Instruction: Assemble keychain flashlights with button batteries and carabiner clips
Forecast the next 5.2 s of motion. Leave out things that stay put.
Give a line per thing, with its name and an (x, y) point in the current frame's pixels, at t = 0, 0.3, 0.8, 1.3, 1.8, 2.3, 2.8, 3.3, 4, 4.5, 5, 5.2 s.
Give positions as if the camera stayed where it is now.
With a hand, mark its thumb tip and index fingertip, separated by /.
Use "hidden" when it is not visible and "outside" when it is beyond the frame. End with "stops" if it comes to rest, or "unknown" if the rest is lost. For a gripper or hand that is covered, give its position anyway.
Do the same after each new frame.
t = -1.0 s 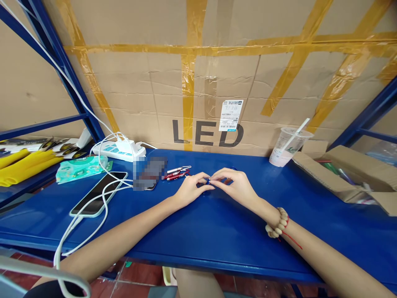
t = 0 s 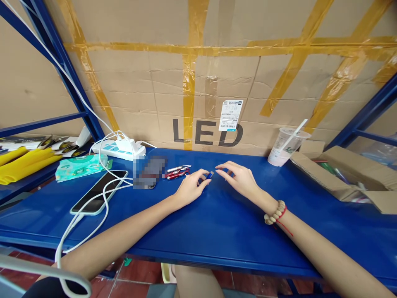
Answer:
blue keychain flashlight: (209, 175) (200, 176) (202, 176) (206, 178) (207, 177) (210, 181) (210, 183) (208, 176) (208, 184) (207, 182) (205, 175) (207, 177)
left hand: (210, 180)/(211, 176) (206, 175)/(208, 175) (208, 175)/(209, 178) (211, 179)/(214, 179) (211, 179)/(213, 180) (211, 183)/(215, 184) (211, 185)/(213, 183) (209, 178)/(213, 177) (211, 185)/(212, 186) (211, 183)/(213, 180) (209, 177)/(212, 175) (210, 178)/(213, 177)
right hand: (218, 172)/(216, 171) (223, 175)/(226, 174) (223, 180)/(224, 180) (215, 179)/(219, 179) (217, 172)/(210, 172) (215, 181)/(216, 178) (211, 182)/(218, 193) (214, 177)/(215, 177) (216, 181)/(215, 184) (211, 182)/(213, 186) (217, 175)/(216, 172) (217, 177)/(214, 178)

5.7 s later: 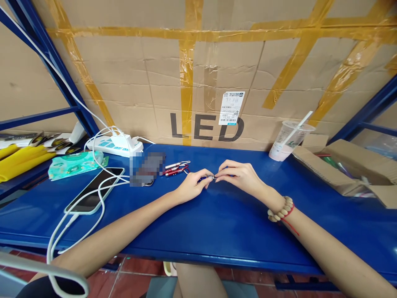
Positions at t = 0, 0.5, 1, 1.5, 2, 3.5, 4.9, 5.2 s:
blue keychain flashlight: (208, 178) (207, 181) (204, 178) (201, 170) (197, 166) (200, 174) (208, 176) (207, 174)
blue carabiner clip: hidden hidden hidden hidden (232, 165) (217, 183) (213, 172) (212, 171)
left hand: (212, 177)/(214, 180) (213, 182)/(211, 182) (211, 180)/(211, 178) (206, 170)/(208, 172) (200, 164)/(200, 173) (208, 173)/(204, 176) (212, 177)/(207, 188) (209, 174)/(208, 185)
right hand: (217, 177)/(215, 179) (214, 179)/(217, 181) (211, 176)/(215, 180) (226, 168)/(226, 163) (230, 168)/(229, 165) (211, 183)/(206, 180) (218, 174)/(213, 169) (216, 175)/(212, 169)

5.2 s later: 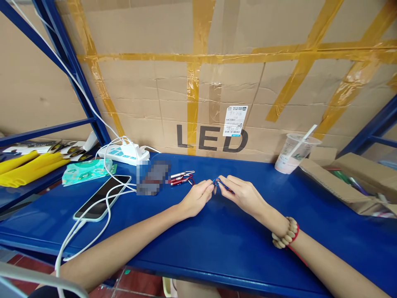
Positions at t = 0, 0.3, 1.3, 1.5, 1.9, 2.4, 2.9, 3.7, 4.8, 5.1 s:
blue keychain flashlight: (212, 185) (207, 184) (198, 183) (197, 183) (194, 184) (190, 187) (190, 187) (194, 181) (211, 180) (230, 179)
red keychain flashlight: (179, 182) (179, 182) (179, 182) (179, 182) (179, 182) (177, 185) (174, 187) (184, 188) (209, 181) (231, 179)
red keychain flashlight: (176, 180) (176, 180) (176, 180) (176, 180) (176, 180) (178, 181) (180, 182) (187, 182) (208, 178) (231, 177)
silver keychain flashlight: (179, 175) (179, 175) (179, 175) (179, 175) (179, 175) (179, 175) (188, 175) (194, 176) (209, 173) (232, 173)
blue carabiner clip: (216, 182) (214, 186) (204, 183) (204, 182) (204, 182) (204, 182) hidden hidden hidden hidden
left hand: (213, 185)/(213, 197) (209, 186)/(211, 186) (197, 183)/(197, 173) (198, 184)/(204, 171) (193, 183)/(200, 182) (184, 176)/(191, 176) (177, 185)/(180, 180) (195, 185)/(196, 175) (196, 181)/(200, 175) (196, 182)/(201, 179)
right hand: (221, 186)/(217, 180) (218, 189)/(212, 180) (217, 195)/(211, 192) (217, 196)/(211, 193) (218, 196)/(212, 193) (228, 183)/(224, 181) (200, 182)/(195, 180) (203, 179)/(201, 178) (210, 181)/(205, 173) (230, 181)/(225, 171)

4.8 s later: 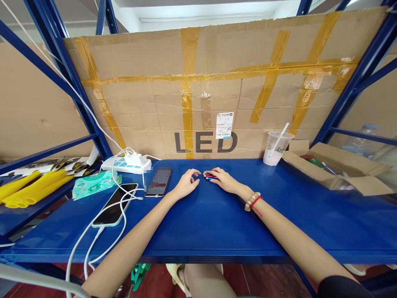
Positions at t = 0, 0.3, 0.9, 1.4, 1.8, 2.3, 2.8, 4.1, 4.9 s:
blue keychain flashlight: (211, 179) (228, 176) (215, 181) (206, 182) (207, 177) stops
red keychain flashlight: (211, 176) (229, 173) (231, 174) (235, 175) stops
red keychain flashlight: (210, 174) (228, 172) (230, 172) stops
silver keychain flashlight: (210, 171) (228, 169) stops
left hand: (198, 180)/(201, 175) (199, 181)/(203, 178) (205, 184)/(207, 179) (202, 181)/(204, 182) (203, 175)/(204, 177) (192, 166)/(198, 169) (195, 170)/(200, 172) stops
right hand: (210, 179)/(205, 172) (228, 177)/(222, 169) (220, 182)/(219, 181) (208, 183)/(206, 182) (206, 179)/(205, 182) (206, 179)/(204, 177) stops

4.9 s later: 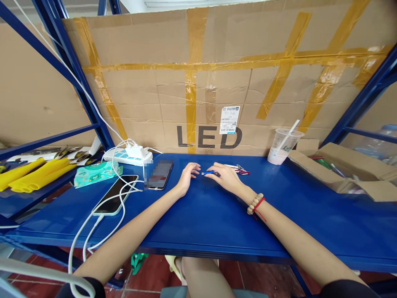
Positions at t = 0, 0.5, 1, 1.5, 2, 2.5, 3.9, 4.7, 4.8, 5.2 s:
blue keychain flashlight: (208, 173) (208, 172) (205, 176) (190, 171) hidden hidden hidden hidden hidden hidden
red keychain flashlight: (240, 172) (240, 172) (240, 172) (231, 172) (209, 178) (207, 178) (208, 172) (209, 174) (205, 174) (199, 175)
left hand: (195, 164)/(200, 167) (196, 165)/(200, 167) (206, 178)/(204, 177) (188, 173)/(191, 171) (200, 170)/(200, 170) (201, 168)/(202, 174) (191, 165)/(197, 167) (196, 165)/(199, 168) (200, 167)/(201, 169) (199, 176)/(200, 171)
right hand: (205, 175)/(206, 173) (206, 175)/(205, 172) (208, 175)/(203, 171) (233, 174)/(234, 172) (211, 178)/(210, 177) (204, 177)/(204, 181) (207, 171)/(205, 174) (207, 173)/(204, 174) (208, 173)/(202, 173) (217, 171)/(215, 166)

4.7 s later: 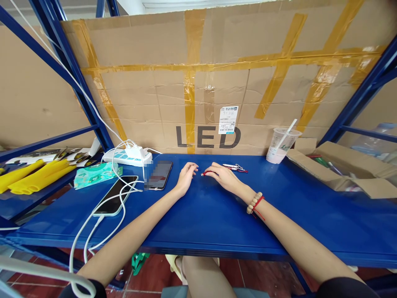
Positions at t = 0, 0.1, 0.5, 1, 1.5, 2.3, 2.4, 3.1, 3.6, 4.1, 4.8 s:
red keychain flashlight: (208, 174) (204, 174) (198, 175) (189, 168) (191, 167) (194, 167) stops
red keychain flashlight: (236, 170) (236, 170) (236, 170) (221, 171) (207, 174) (211, 172) (211, 173) (205, 175) (200, 175) (190, 169) (195, 169)
silver keychain flashlight: (231, 166) (231, 166) (231, 166) (231, 166) (231, 166) (231, 166) (231, 166) (231, 166) (231, 166) (219, 171) (207, 176)
left hand: (195, 165)/(198, 167) (199, 167)/(201, 169) (198, 176)/(200, 171) (186, 171)/(188, 167) (203, 171)/(202, 175) (189, 161)/(193, 167) (188, 161)/(193, 167) (199, 167)/(199, 168) (198, 177)/(199, 171) (191, 171)/(192, 167) (192, 165)/(196, 167)
right hand: (207, 172)/(203, 174) (207, 173)/(201, 173) (216, 171)/(215, 165) (223, 172)/(223, 172) (204, 177)/(204, 172) (206, 173)/(205, 175) (205, 174)/(204, 175) (204, 180)/(201, 176) (217, 172)/(216, 163) (217, 170)/(217, 171) (205, 178)/(200, 176)

